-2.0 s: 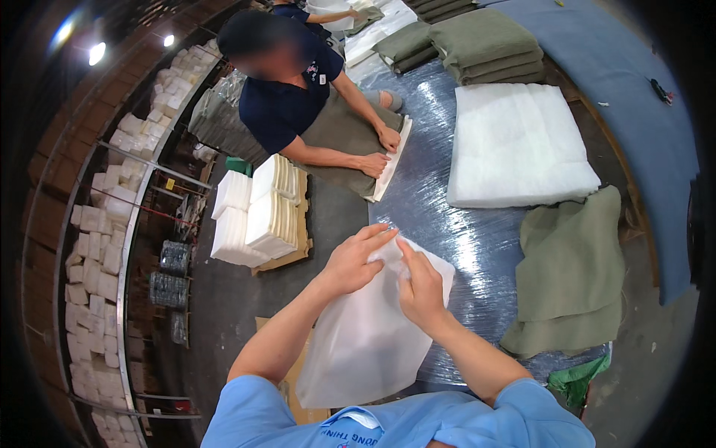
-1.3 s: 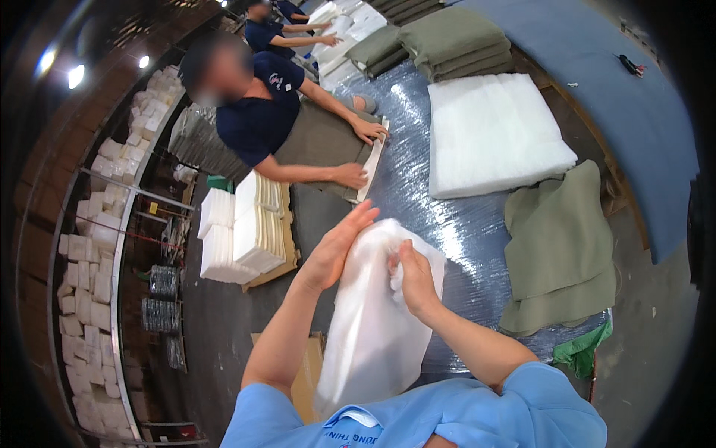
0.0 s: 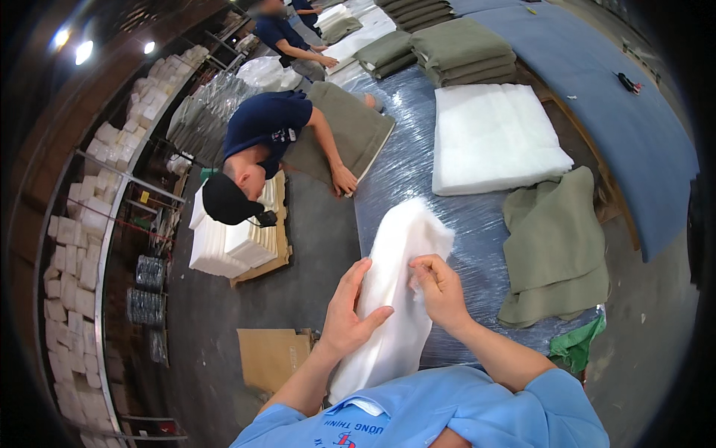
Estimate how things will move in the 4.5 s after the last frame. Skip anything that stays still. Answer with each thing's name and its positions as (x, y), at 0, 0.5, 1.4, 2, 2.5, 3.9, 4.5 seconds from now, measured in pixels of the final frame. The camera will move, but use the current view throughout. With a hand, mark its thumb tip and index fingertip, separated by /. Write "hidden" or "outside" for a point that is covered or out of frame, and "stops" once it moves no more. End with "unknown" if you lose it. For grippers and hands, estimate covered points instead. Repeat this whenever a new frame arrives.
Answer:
left hand: (386, 306)/(368, 263) (389, 299)/(386, 300) (400, 272)/(400, 233) (392, 284)/(383, 241) (372, 327)/(371, 296) (378, 338)/(366, 337) (382, 334)/(376, 337)
right hand: (418, 268)/(412, 269) (401, 260)/(403, 278) (403, 259)/(410, 279) (417, 284)/(413, 292) (409, 306)/(401, 308) (377, 312)/(390, 329) (393, 294)/(392, 313)

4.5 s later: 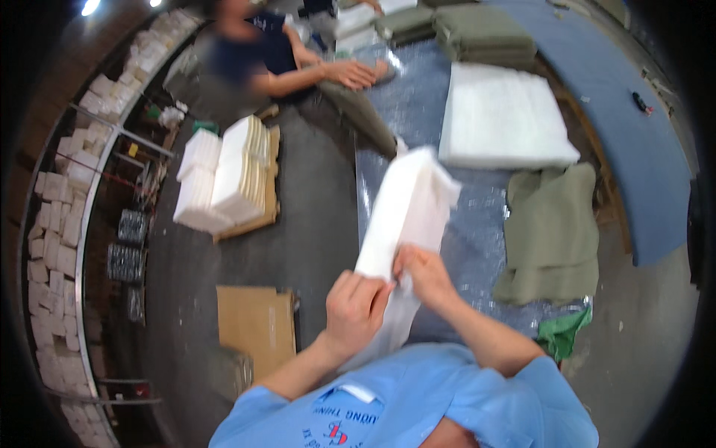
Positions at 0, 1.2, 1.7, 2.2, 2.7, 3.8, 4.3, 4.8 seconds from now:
white batting-wrapped foam cushion: (403, 241) (396, 255) (392, 256) (395, 256) (397, 246) (394, 248) (385, 261) (372, 257)
left hand: (387, 289)/(381, 291) (380, 265)/(394, 228) (389, 292)/(394, 238) (372, 314)/(361, 280) (379, 313)/(380, 309) (372, 346)/(350, 288) (365, 375)/(366, 347) (320, 210)/(338, 201)
right hand: (399, 247)/(396, 269) (415, 247)/(411, 262) (401, 250)/(405, 257) (404, 279)/(399, 299) (380, 267)/(390, 290) (392, 303)/(385, 311) (369, 304)/(384, 324) (373, 300)/(384, 315)

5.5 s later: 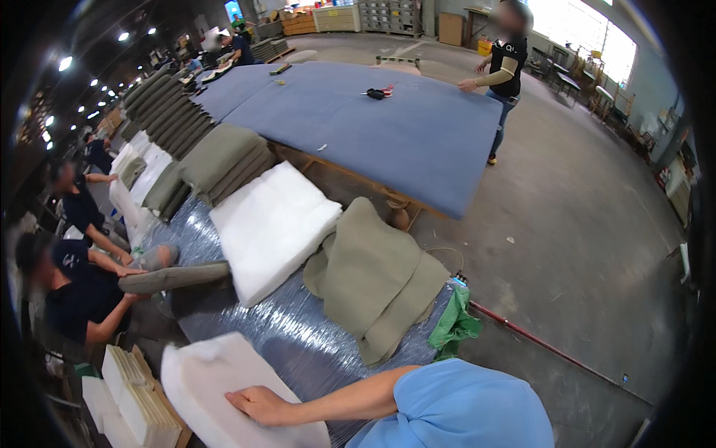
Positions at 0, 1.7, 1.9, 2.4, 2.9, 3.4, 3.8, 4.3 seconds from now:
white batting-wrapped foam cushion: (237, 398) (260, 428) (258, 422) (253, 421) (253, 429) (259, 436) (259, 430) (261, 424)
left hand: (204, 417)/(211, 400) outside outside outside outside outside outside outside
right hand: (225, 394)/(243, 411) (290, 416)/(291, 414) (295, 414)/(296, 412) (283, 413)/(282, 410) (264, 415)/(275, 417) (288, 420)/(298, 420) (292, 415)/(295, 410) (294, 411)/(301, 416)

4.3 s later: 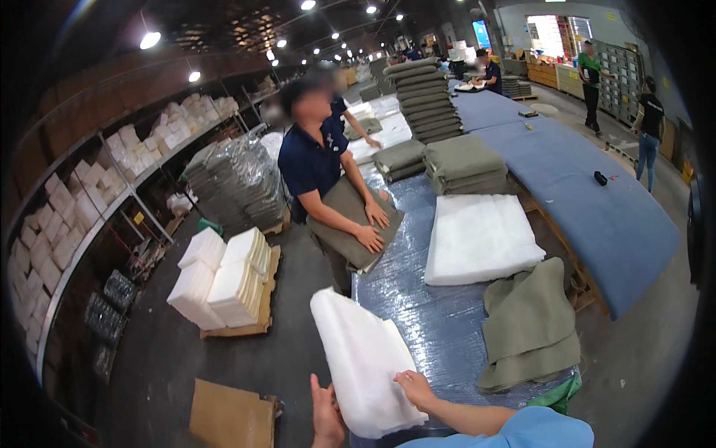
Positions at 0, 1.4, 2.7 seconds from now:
left hand: (324, 387)/(326, 376) (344, 403)/(321, 376) (365, 396)/(338, 366)
right hand: (397, 374)/(395, 382) (352, 399)/(362, 400) (400, 372)/(395, 370)

